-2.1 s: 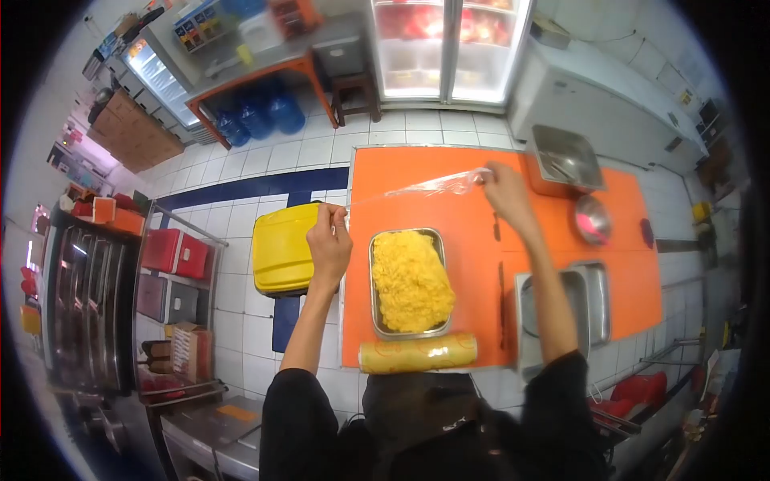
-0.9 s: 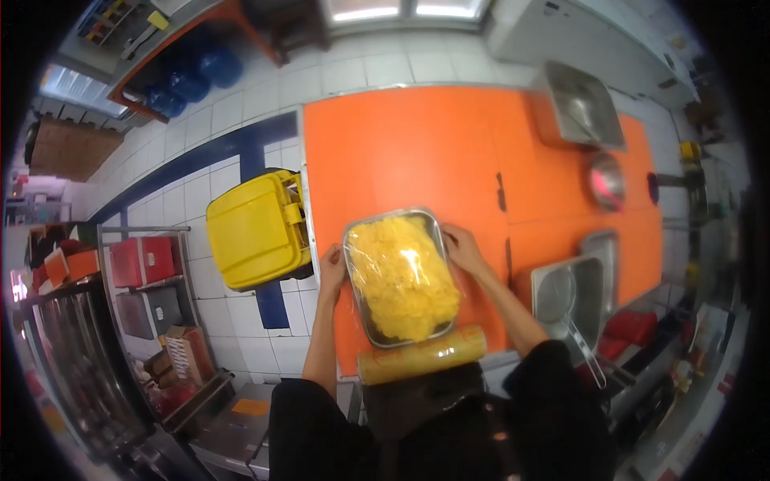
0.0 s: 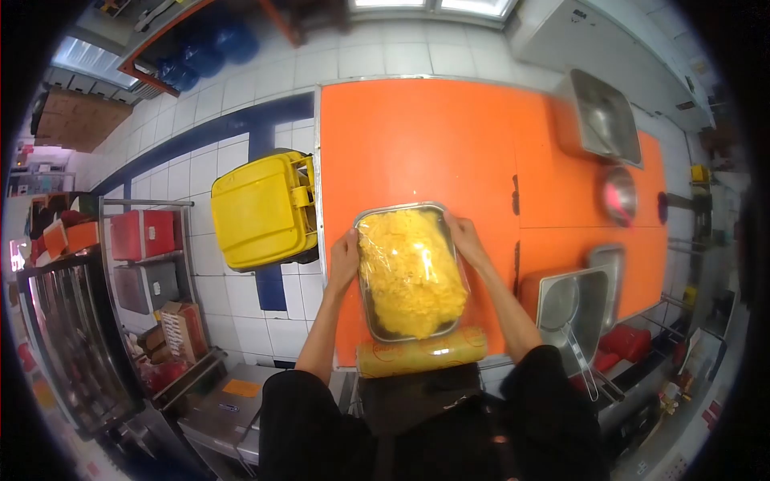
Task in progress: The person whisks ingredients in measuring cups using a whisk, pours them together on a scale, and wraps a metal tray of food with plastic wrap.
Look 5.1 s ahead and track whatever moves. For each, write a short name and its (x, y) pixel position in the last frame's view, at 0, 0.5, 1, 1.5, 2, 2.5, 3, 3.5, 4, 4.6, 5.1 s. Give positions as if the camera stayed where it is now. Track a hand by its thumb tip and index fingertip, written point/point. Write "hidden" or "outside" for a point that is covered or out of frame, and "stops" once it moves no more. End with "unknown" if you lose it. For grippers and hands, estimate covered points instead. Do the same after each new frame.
metal tray of yellow food: (410, 272) (422, 252) (430, 375) (431, 375) (430, 358) (426, 303) stops
yellow roll of plastic wrap: (421, 354) (421, 354) (421, 354) (421, 305) (412, 263) (416, 236) (440, 267) (459, 312) (482, 292) (455, 209) (483, 331)
left hand: (353, 229)/(358, 246) (333, 178)/(336, 208) (378, 344)/(379, 352) (363, 332)/(359, 326) (339, 259)/(342, 259) (320, 241)/(326, 237) (380, 304)/(384, 287) (433, 355)/(428, 336) (437, 362)/(433, 333) (423, 289)/(404, 255) (496, 373)/(486, 361)
right hand: (447, 211)/(453, 236) (479, 158)/(486, 200) (468, 326)/(472, 344) (469, 336)/(465, 344) (461, 310)/(458, 319) (484, 261)/(489, 250) (533, 249)/(516, 255) (536, 305)/(524, 294) (564, 241)/(550, 230) (544, 155)/(529, 144) (536, 328)/(540, 313)

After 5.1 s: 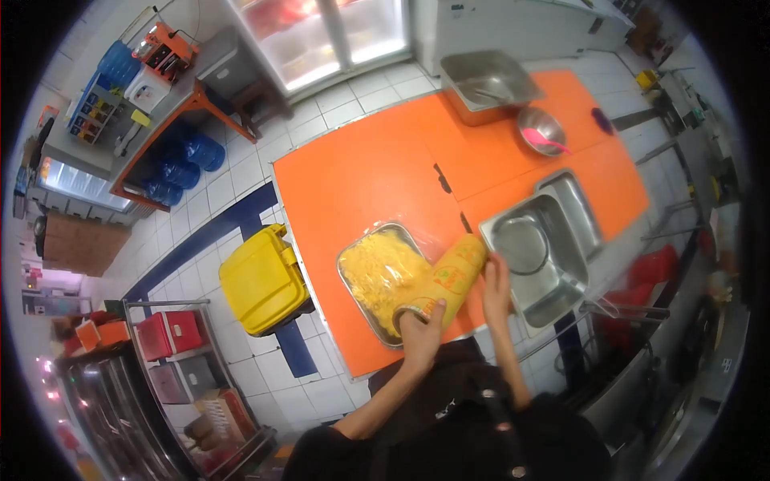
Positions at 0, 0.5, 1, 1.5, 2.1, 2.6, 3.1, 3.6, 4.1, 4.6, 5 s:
yellow roll of plastic wrap: (443, 286) (457, 308) (449, 363) (424, 390) (349, 376) (331, 369) (321, 356) (295, 325) (296, 274) (286, 286) (270, 267)
left hand: (441, 298)/(435, 296) (471, 320)/(465, 319) (470, 384)/(455, 376) (424, 407)/(414, 401) (337, 375)/(320, 371) (356, 383)/(344, 379) (291, 394)/(286, 387) (302, 325)/(320, 314) (301, 303)/(295, 296) (258, 283)/(258, 273) (236, 264)/(238, 260)
right hand: (486, 262)/(487, 250) (497, 276)/(485, 274) (484, 337)/(470, 341) (459, 370)/(442, 373) (394, 381)/(380, 376) (379, 382)/(384, 373) (314, 338)/(307, 333) (279, 308)/(272, 312) (292, 255)/(288, 246) (270, 260)/(276, 253) (342, 233)/(347, 233)

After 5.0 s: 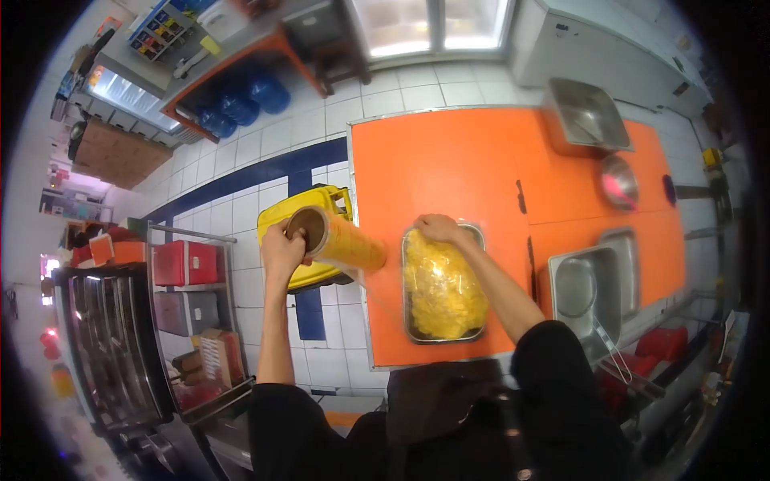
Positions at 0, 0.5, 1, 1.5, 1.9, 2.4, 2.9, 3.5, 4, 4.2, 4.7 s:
metal tray of yellow food: (445, 283) (428, 289) stops
yellow roll of plastic wrap: (339, 242) (405, 176) (426, 171) (482, 181) (530, 246) (508, 284) (533, 320) (548, 335) (533, 348) (527, 357) (474, 350)
left hand: (302, 229)/(304, 224) (376, 159)/(364, 150) (408, 153)/(391, 144) (450, 215)/(442, 189) (554, 327)/(568, 296) (544, 324)/(535, 298) (530, 347)/(526, 341) (538, 374)/(539, 365) (531, 384)/(530, 372) (532, 386)/(527, 377) (473, 404)/(459, 399)
right hand: (416, 222)/(418, 222) (436, 230)/(429, 231) (434, 148)/(440, 139) (495, 146)/(478, 135) (538, 227)/(523, 222) (508, 268)/(507, 262) (529, 312)/(515, 306) (511, 341)/(496, 336) (492, 345)/(477, 338) (490, 350)/(475, 344) (521, 330)/(509, 326)

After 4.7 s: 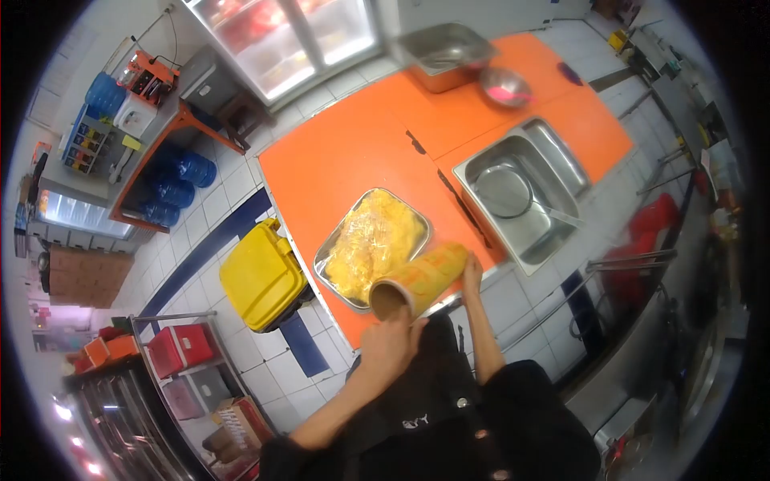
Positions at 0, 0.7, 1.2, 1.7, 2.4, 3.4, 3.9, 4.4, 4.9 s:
yellow roll of plastic wrap: (420, 280) (403, 308) (389, 319) (381, 330) (346, 335) (349, 334) (327, 315) (327, 310) (338, 321)
left hand: (423, 317)/(407, 319) (409, 328)/(394, 306) (393, 350)/(391, 336) (350, 328)/(338, 320) (326, 349)/(310, 332) (338, 348)/(323, 324) (334, 320)/(313, 313) (324, 321)/(304, 304) (303, 301)/(299, 296)
right hand: (470, 251)/(459, 254) (447, 281)/(441, 284) (427, 248)/(431, 245) (418, 230)/(422, 229) (416, 214)/(418, 213) (413, 245)/(398, 254) (407, 228)/(400, 232) (385, 313)/(386, 313) (398, 279)/(392, 287)

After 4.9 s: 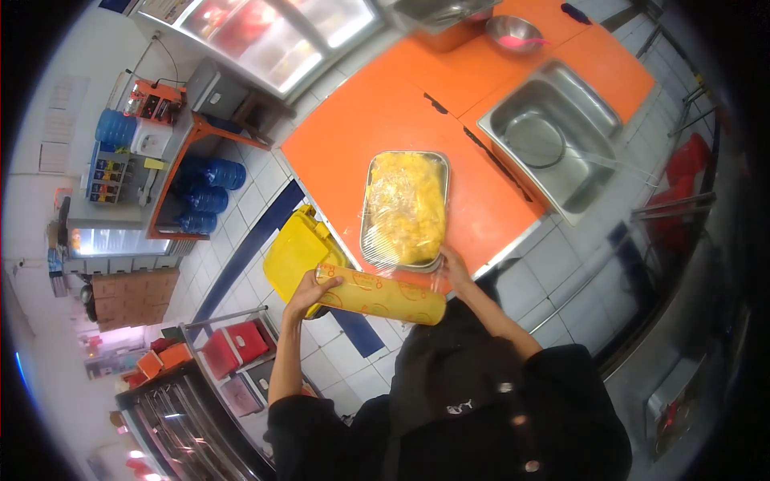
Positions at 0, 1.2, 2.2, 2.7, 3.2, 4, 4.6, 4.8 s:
metal tray of yellow food: (405, 210) (419, 201) (444, 244) stops
yellow roll of plastic wrap: (381, 296) (440, 285) (491, 297) (496, 301) (514, 315) (577, 326) (564, 312) (564, 309)
left hand: (343, 280)/(339, 275) (372, 237)/(395, 243) (467, 313)/(467, 307) (508, 297)/(511, 276) (507, 302)/(513, 279) (472, 306)/(473, 298) (436, 312)/(453, 302) (432, 308)/(456, 295)
right hand: (440, 244)/(434, 254) (481, 254)/(492, 257) (510, 271)/(521, 273) (515, 283)/(518, 290) (533, 321)/(535, 323) (608, 302)/(608, 312) (590, 291)/(596, 292) (591, 287)/(597, 289)

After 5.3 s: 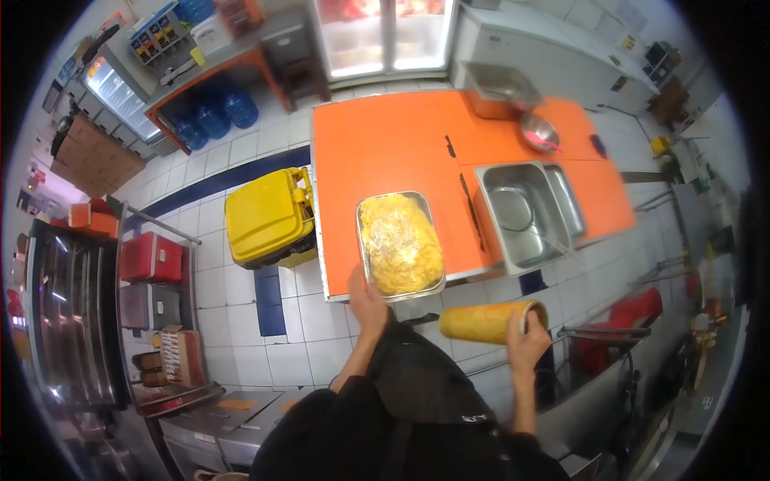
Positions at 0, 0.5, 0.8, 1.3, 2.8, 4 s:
metal tray of yellow food: (399, 244) (400, 242) (400, 242) (400, 242) (399, 246) (382, 259)
yellow roll of plastic wrap: (491, 322) (485, 222) (463, 193) (456, 183) (465, 193) (465, 193)
left hand: (375, 280)/(364, 267) (400, 227)/(389, 207) (394, 231)/(378, 211) (382, 239)/(369, 224) (363, 296)/(371, 294) (371, 315)/(379, 296)
right hand: (514, 312)/(522, 319) (499, 201)/(512, 210) (464, 170)/(476, 177) (456, 171)/(463, 165) (445, 256)/(436, 267) (409, 287)/(401, 296)

